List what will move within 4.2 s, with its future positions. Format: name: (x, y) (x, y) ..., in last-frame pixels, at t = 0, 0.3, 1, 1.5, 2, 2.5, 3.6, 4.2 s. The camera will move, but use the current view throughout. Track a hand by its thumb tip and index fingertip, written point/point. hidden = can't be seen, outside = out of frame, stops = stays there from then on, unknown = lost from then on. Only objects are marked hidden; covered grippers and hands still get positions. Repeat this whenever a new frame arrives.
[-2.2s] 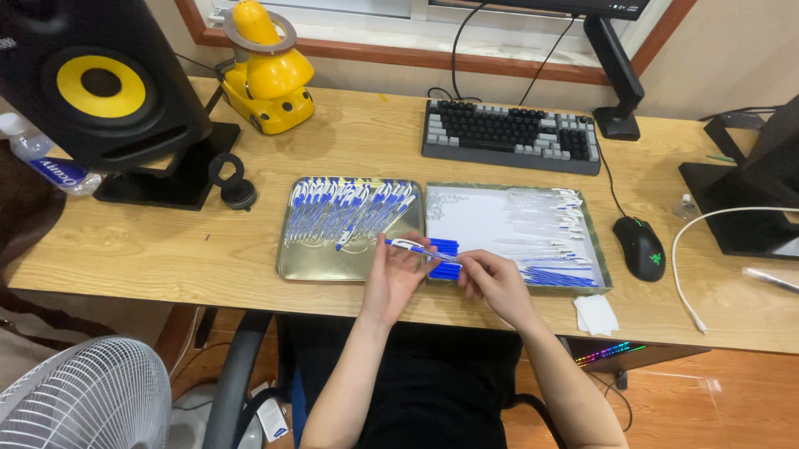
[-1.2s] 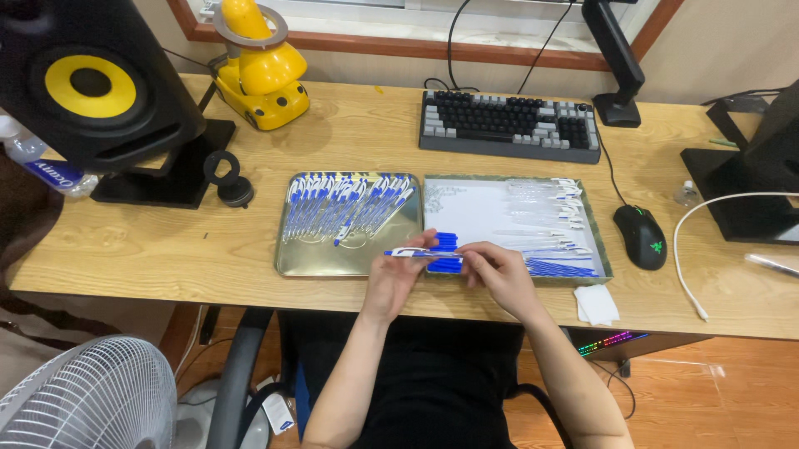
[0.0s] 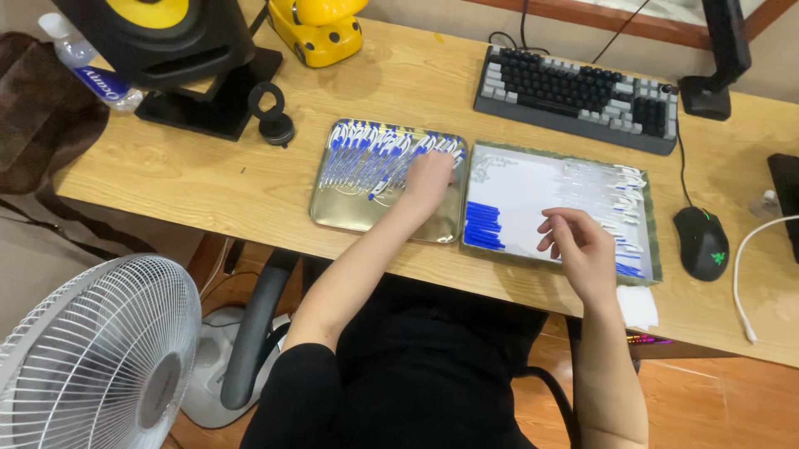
clear pen barrel with white clip: hidden hidden (549, 208) (426, 213) (446, 219) (472, 257) stops
left hand: (446, 177)/(444, 170) (461, 166)/(447, 159) (487, 220)/(491, 243) (441, 213)/(453, 224) (446, 218)/(464, 223) (487, 260)/(500, 248) (484, 261)/(488, 258) (494, 260)/(505, 255)
right hand: (556, 219)/(545, 215) (625, 203)/(622, 200) (548, 223)/(553, 203) (506, 169)/(506, 164) (509, 156)/(508, 147) (497, 255)/(500, 249) (524, 268)/(517, 259) (579, 255)/(580, 250)

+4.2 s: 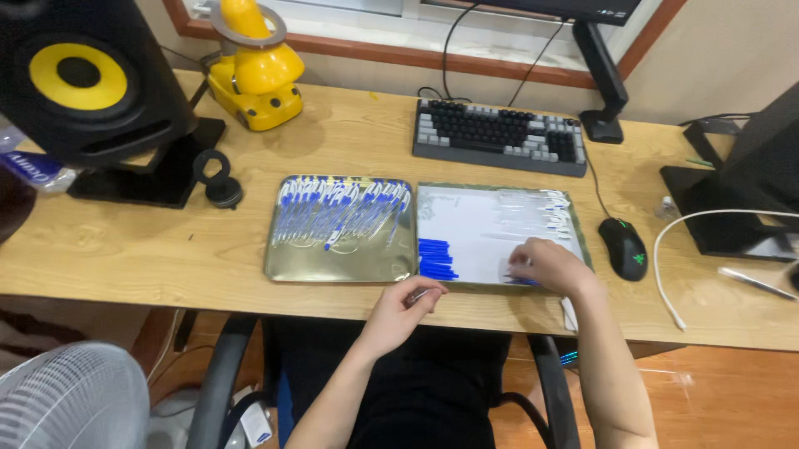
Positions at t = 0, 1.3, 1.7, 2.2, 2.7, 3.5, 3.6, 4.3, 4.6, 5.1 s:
clear pen barrel with white clip: (418, 296) (411, 306) (422, 301) (406, 298) (413, 305) (417, 307) (425, 295) (473, 265) (504, 268) (511, 264)
thin blue ink refill: hidden hidden hidden (449, 281) (442, 297) hidden hidden hidden hidden hidden
left hand: (438, 291)/(446, 284) (433, 300)/(446, 297) (442, 298)/(456, 294) (424, 293)/(432, 286) (426, 303)/(432, 297) (442, 305)/(450, 297) (445, 296)/(457, 284) (487, 270)/(488, 255) (515, 272)/(518, 263) (526, 265)/(527, 258)
right hand: (512, 272)/(512, 267) (511, 279)/(513, 277) (516, 269)/(515, 267) (459, 279)/(453, 273) (449, 301)/(440, 299) (526, 246)/(522, 244) (526, 253)/(524, 250) (511, 281)/(506, 279) (466, 272)/(466, 269) (519, 272)/(506, 261)

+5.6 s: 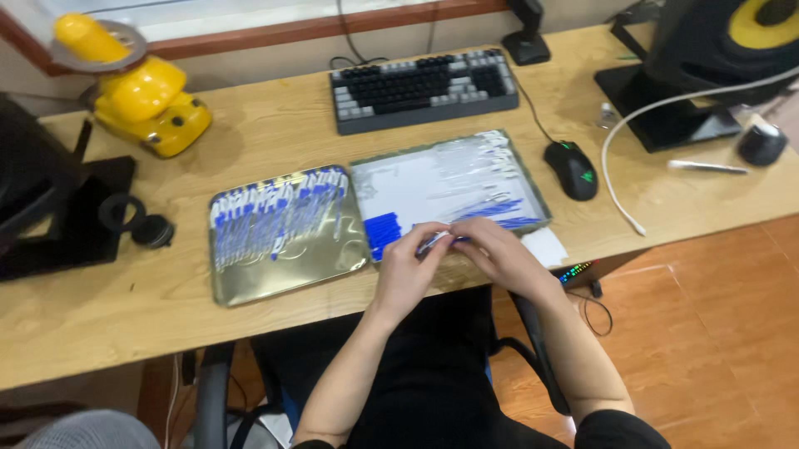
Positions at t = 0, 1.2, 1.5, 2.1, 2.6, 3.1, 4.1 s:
clear pen barrel with white clip: (431, 244) (407, 256) (404, 257) (390, 259) (384, 255) (406, 272) (351, 253)
short blue plastic pen tube: (458, 238) (443, 230) (442, 232) (420, 240) hidden hidden hidden
left hand: (451, 241)/(452, 230) (429, 249)/(429, 234) (428, 250)/(428, 234) (415, 251)/(414, 235) (400, 250)/(403, 241) (409, 277)/(414, 255) (356, 243)/(367, 239)
right hand: (457, 246)/(446, 232) (455, 223)/(453, 212) (453, 227)/(448, 212) (441, 231)/(429, 216) (426, 265)/(412, 234) (429, 265)/(428, 255) (439, 255)/(428, 227)

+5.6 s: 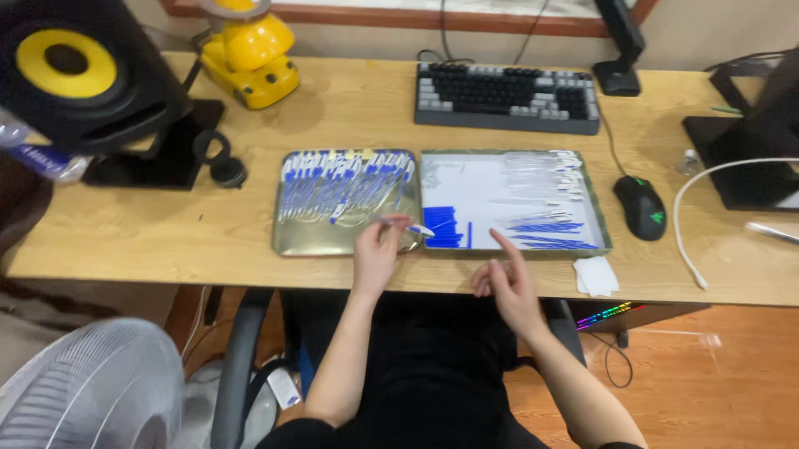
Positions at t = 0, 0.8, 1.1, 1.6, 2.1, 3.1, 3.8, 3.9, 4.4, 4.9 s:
clear pen barrel with white clip: (407, 227) (355, 179) (362, 190) stops
clear pen barrel with white clip: hidden hidden hidden hidden hidden (389, 230) (400, 237) (406, 239) (424, 266) (421, 271)
left hand: (403, 222)/(408, 220) (360, 203)/(379, 196) (384, 224)/(406, 205) (419, 237)/(437, 222) (416, 236)/(432, 219) (389, 226)/(362, 190) (401, 242)/(421, 230) (405, 242)/(426, 237) (439, 261)/(450, 253) (437, 265)/(449, 258)
right hand: (496, 264)/(495, 228) (494, 253)/(482, 246) (490, 249)/(488, 237) (545, 187)/(546, 178) (534, 195)/(533, 190) (477, 169)/(473, 158) (473, 176)/(472, 177) (471, 176)/(470, 176) (448, 258)/(444, 253) (447, 265)/(438, 262)

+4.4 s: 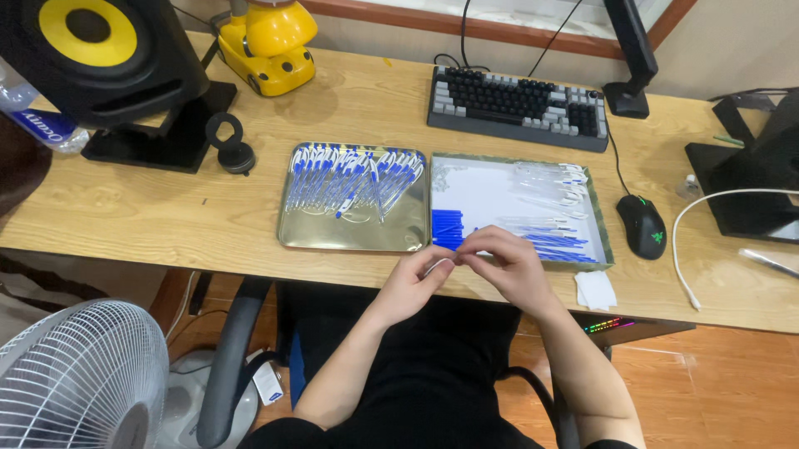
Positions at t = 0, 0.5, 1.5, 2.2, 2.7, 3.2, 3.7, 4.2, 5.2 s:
clear pen barrel with white clip: (436, 266) (433, 270) (431, 269) (411, 254) (413, 254) (412, 256) (407, 259) (431, 269) (415, 256)
thin blue ink refill: hidden hidden hidden hidden hidden (495, 205) (459, 249) (489, 240) hidden
short blue plastic pen tube: (477, 239) (477, 239) (477, 239) (477, 239) (477, 239) (477, 239) (477, 239) (477, 239) (482, 221)
left hand: (451, 262)/(462, 254) (450, 266)/(462, 259) (447, 267)/(462, 265) (429, 246)/(441, 240) (432, 249)/(444, 244) (432, 249)/(442, 238) (428, 249)/(439, 246) (453, 267)/(459, 261) (435, 251)/(442, 242)
right hand: (462, 259)/(459, 254) (461, 266)/(453, 263) (459, 266)/(449, 264) (529, 239)/(531, 239) (527, 229)/(527, 223) (491, 208)/(489, 201) (480, 249)/(471, 244) (495, 241)/(488, 235) (480, 219)/(476, 206)

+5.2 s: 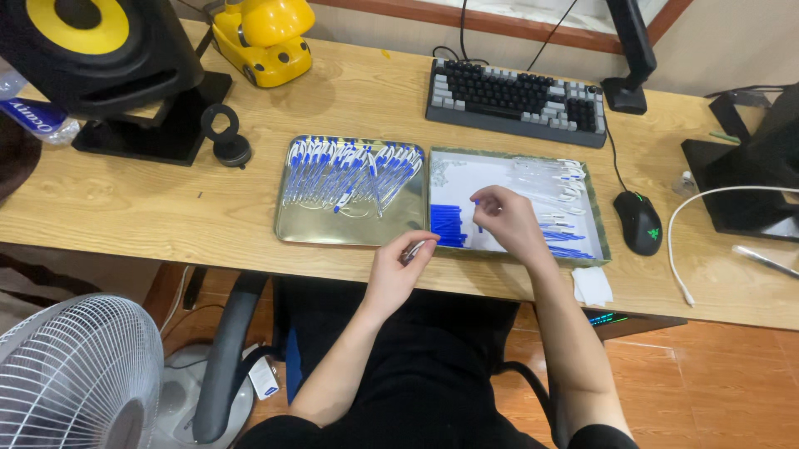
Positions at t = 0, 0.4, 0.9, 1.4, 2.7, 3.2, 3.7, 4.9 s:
clear pen barrel with white clip: (412, 251) (423, 258) (428, 258) (423, 265) (426, 267) (423, 259) (396, 272) (433, 246)
short blue plastic pen tube: (479, 216) (457, 241) (461, 241) (462, 245) (455, 252) hidden hidden hidden
left hand: (433, 245)/(439, 237) (446, 252)/(451, 246) (449, 252)/(454, 245) (451, 258)/(453, 250) (453, 263)/(444, 258) (446, 257)/(440, 245) (394, 238)/(391, 239) (429, 249)/(417, 213)
right hand: (478, 214)/(474, 201) (461, 242)/(463, 229) (459, 241)/(466, 231) (466, 242)/(473, 237) (462, 253)/(459, 244) (450, 256)/(438, 248) (443, 268)/(429, 258) (455, 250)/(444, 242)

